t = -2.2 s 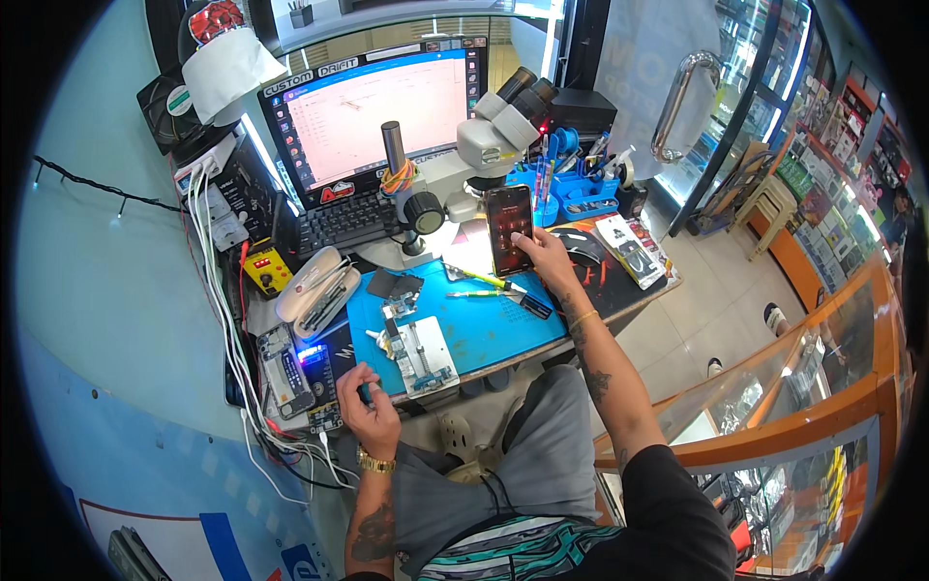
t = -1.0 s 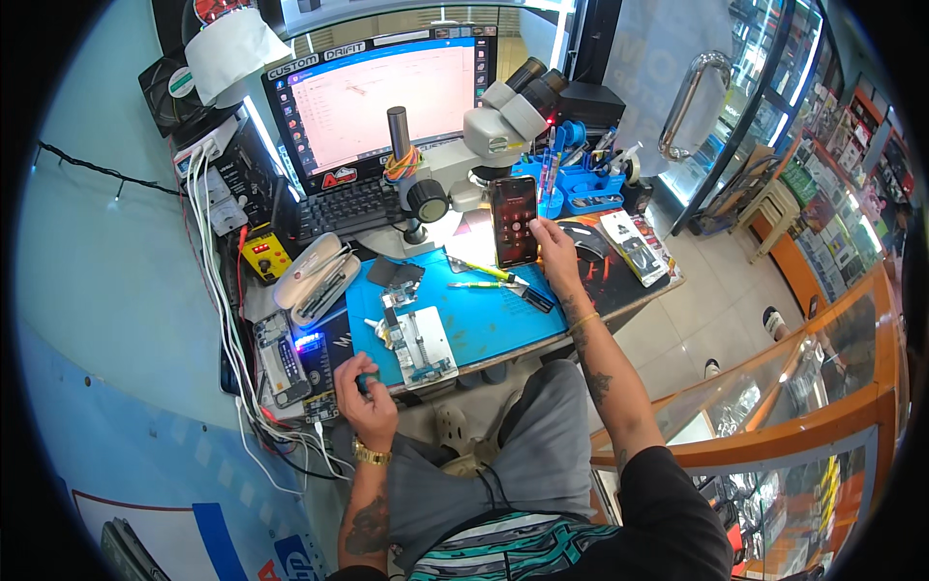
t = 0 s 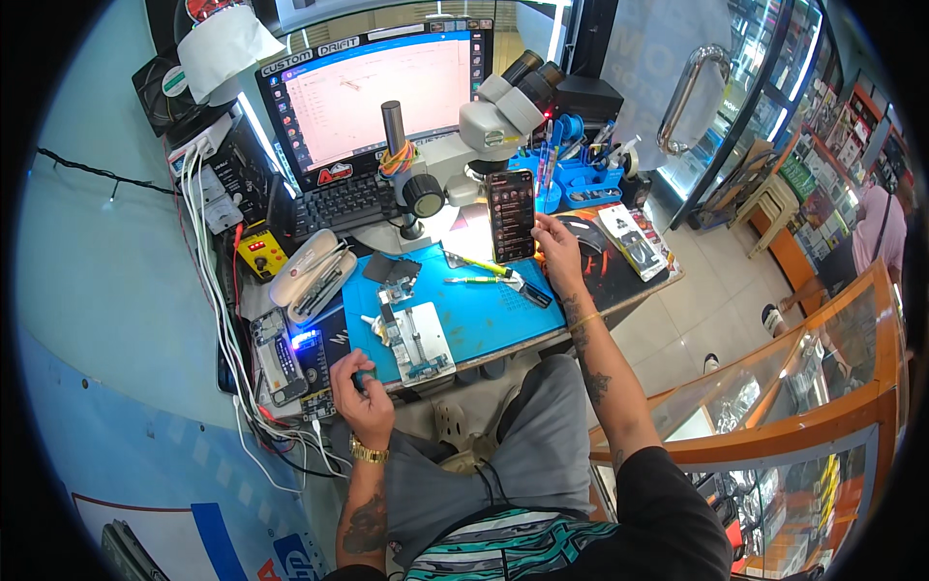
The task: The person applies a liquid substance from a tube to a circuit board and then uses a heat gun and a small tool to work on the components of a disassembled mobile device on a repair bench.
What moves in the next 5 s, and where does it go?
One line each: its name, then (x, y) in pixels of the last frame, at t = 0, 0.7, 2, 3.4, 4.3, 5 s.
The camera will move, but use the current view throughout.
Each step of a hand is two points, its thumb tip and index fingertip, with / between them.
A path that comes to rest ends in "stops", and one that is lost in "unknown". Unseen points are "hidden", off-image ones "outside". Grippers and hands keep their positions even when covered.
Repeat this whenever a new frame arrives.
right hand: (534, 228)/(531, 214) (525, 228)/(526, 216) (493, 220)/(498, 182) (441, 359)/(440, 351) (468, 331)/(468, 323) (465, 373)/(461, 363)

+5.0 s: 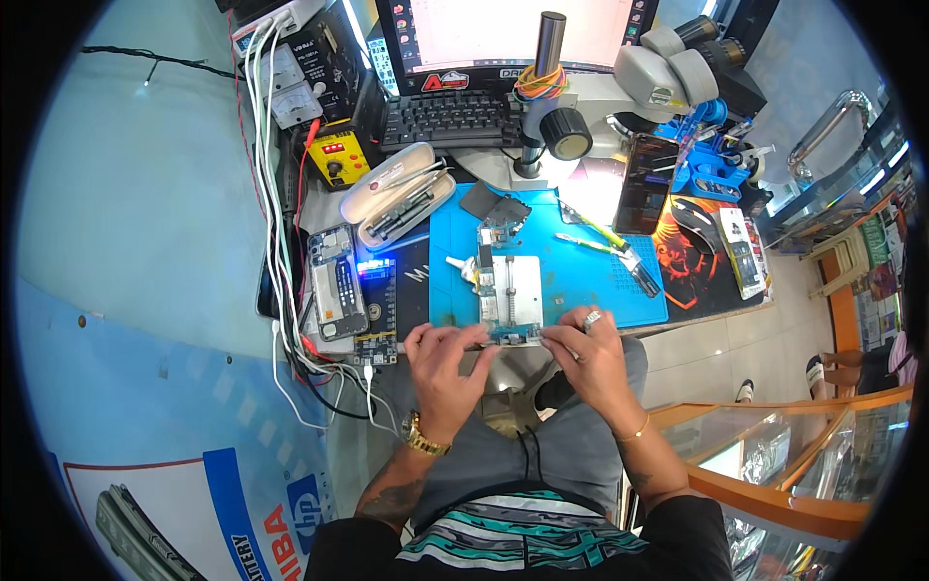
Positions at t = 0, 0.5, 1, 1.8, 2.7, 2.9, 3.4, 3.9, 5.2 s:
white flux syringe: hidden hidden hidden (743, 149) (823, 165) (699, 332) (630, 422) (656, 346) (609, 294)
left hand: (491, 350)/(479, 326) (455, 293)/(449, 254) (447, 301)/(446, 262) (463, 287)/(441, 261) (469, 311)/(459, 287) (551, 413)/(558, 393) (564, 411)/(574, 388) (528, 432)/(523, 414) (512, 430)/(514, 414)
right hand: (549, 346)/(549, 335) (549, 350)/(550, 340) (551, 351)/(553, 339) (758, 146)/(756, 150) (848, 188)/(846, 174) (745, 336)/(747, 312) (702, 455)/(616, 398) (700, 305)/(614, 274) (599, 233)/(527, 229)

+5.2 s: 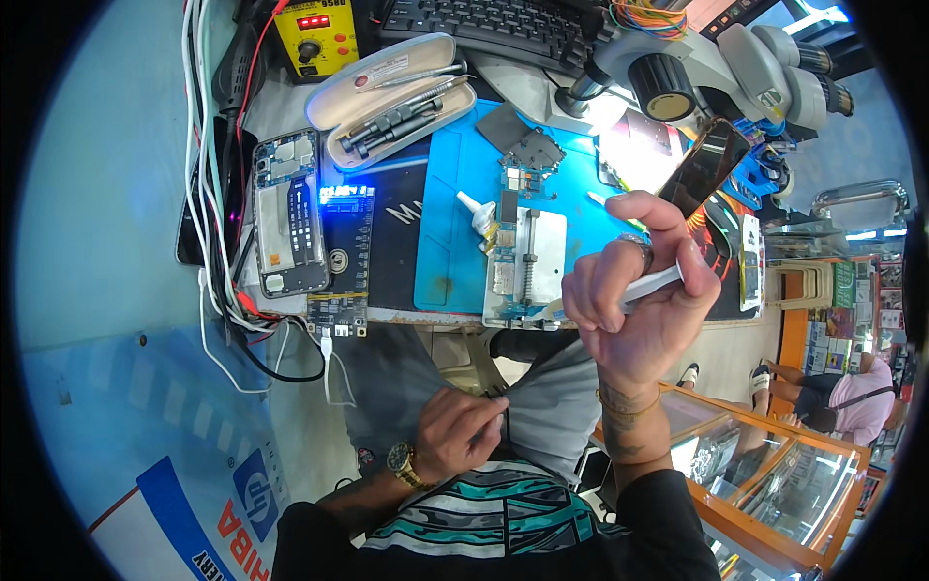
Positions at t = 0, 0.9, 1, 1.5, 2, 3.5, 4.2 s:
white flux syringe: (646, 286) (647, 268) (648, 268) (628, 261) (629, 252) (640, 251) (633, 248)
left hand: (496, 414)/(504, 401) (565, 318)/(579, 250) (566, 315)/(583, 254) (555, 306)/(566, 244) (552, 298)/(563, 239) (561, 298)/(572, 237) (565, 299)/(573, 239)
right hand: (703, 239)/(614, 199) (703, 212)/(600, 177) (702, 208)/(596, 175) (677, 202)/(571, 200) (674, 194)/(569, 196) (683, 198)/(593, 212) (677, 191)/(580, 213)

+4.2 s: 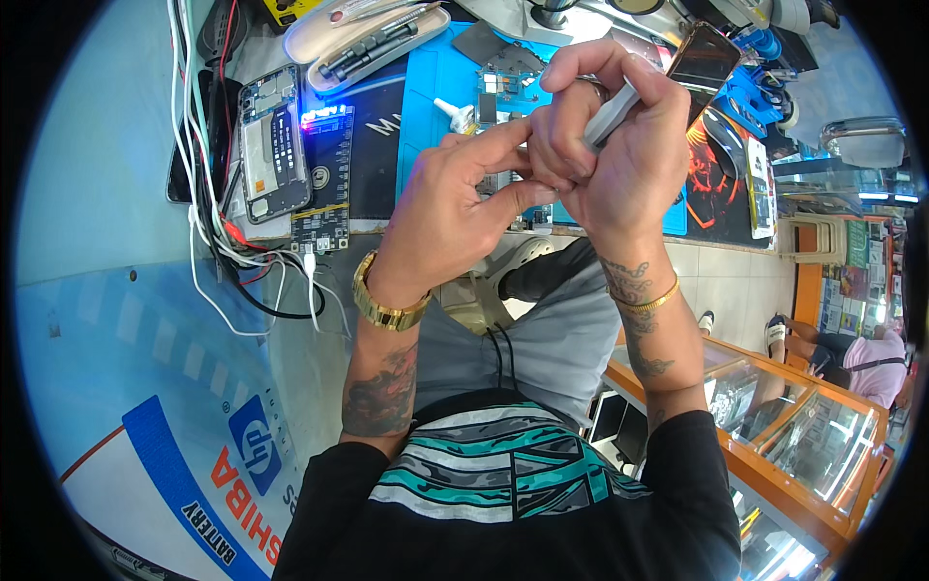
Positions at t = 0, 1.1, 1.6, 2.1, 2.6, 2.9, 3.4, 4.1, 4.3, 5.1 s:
white flux syringe: (608, 116) (609, 126) (609, 119) (620, 137) (650, 182) (649, 223) (639, 246) (598, 268) (589, 258) (600, 252)
left hand: (550, 191)/(551, 127) (545, 200)/(549, 136) (541, 192)/(542, 132) (545, 195)/(550, 124) (402, 213)/(396, 168) (629, 276)/(622, 223) (641, 242)/(634, 227) (526, 316)/(538, 306) (501, 314)/(516, 305) (495, 313)/(506, 300)
right hand: (646, 55)/(545, 84) (647, 65)/(552, 99) (642, 60)/(555, 94) (670, 84)/(555, 92) (732, 202)/(712, 159) (719, 252)/(710, 214) (657, 289)/(666, 253) (612, 296)/(624, 267) (606, 291)/(617, 260) (621, 283)/(628, 252)

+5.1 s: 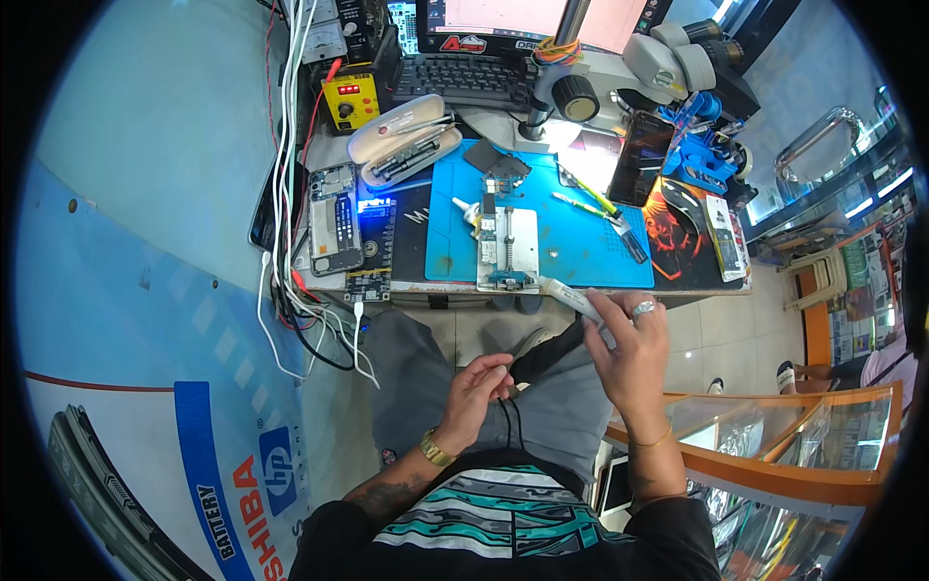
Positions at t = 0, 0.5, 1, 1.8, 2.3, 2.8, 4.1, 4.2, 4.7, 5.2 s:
white flux syringe: (575, 301) (580, 313) (575, 313) (570, 327) (570, 316) (587, 316) (682, 251) (688, 255) (682, 256) (672, 245)
right hand: (596, 324)/(595, 296) (590, 326)/(590, 312) (588, 327)/(587, 308) (582, 344)/(574, 318) (582, 330)/(582, 310) (612, 322)/(596, 310) (687, 261)/(700, 253) (689, 262)/(700, 255) (684, 265)/(695, 258) (679, 265)/(691, 257)

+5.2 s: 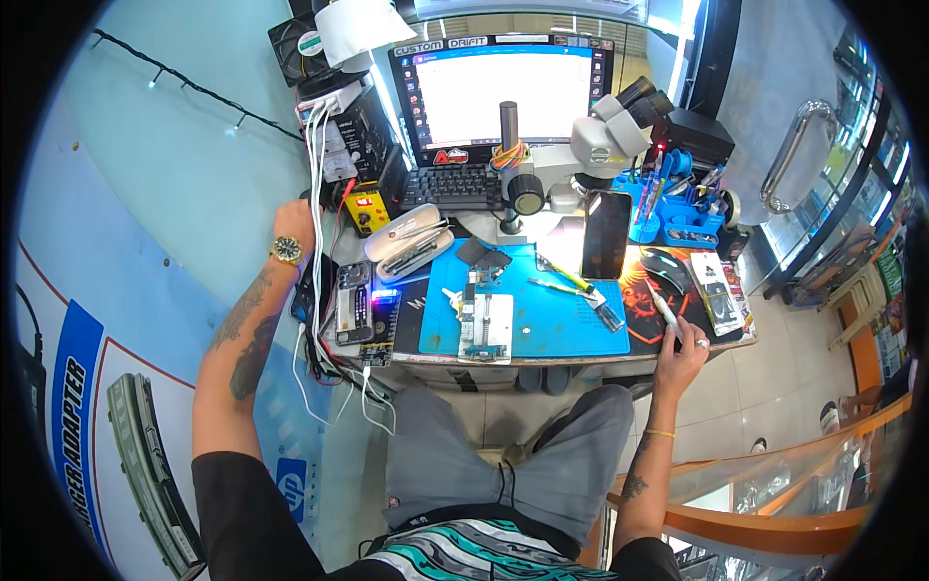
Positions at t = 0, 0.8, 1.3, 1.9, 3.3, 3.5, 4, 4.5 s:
black hot air gun: (305, 198) (261, 249) (300, 381) (477, 476) (504, 490) (506, 503) (505, 494) (501, 497)
left hand: (319, 209)/(308, 216) (261, 298)/(240, 300) (240, 452)/(214, 417) (351, 369)/(348, 342) (558, 406)/(567, 399) (531, 384)/(534, 378) (406, 276)/(400, 259) (404, 274)/(402, 269)
right hand: (672, 329)/(683, 319) (673, 330)/(695, 314) (418, 469)/(369, 464) (460, 491)/(436, 467) (470, 522)/(441, 502) (489, 525)/(460, 503) (491, 514)/(462, 497) (486, 512)/(461, 499)

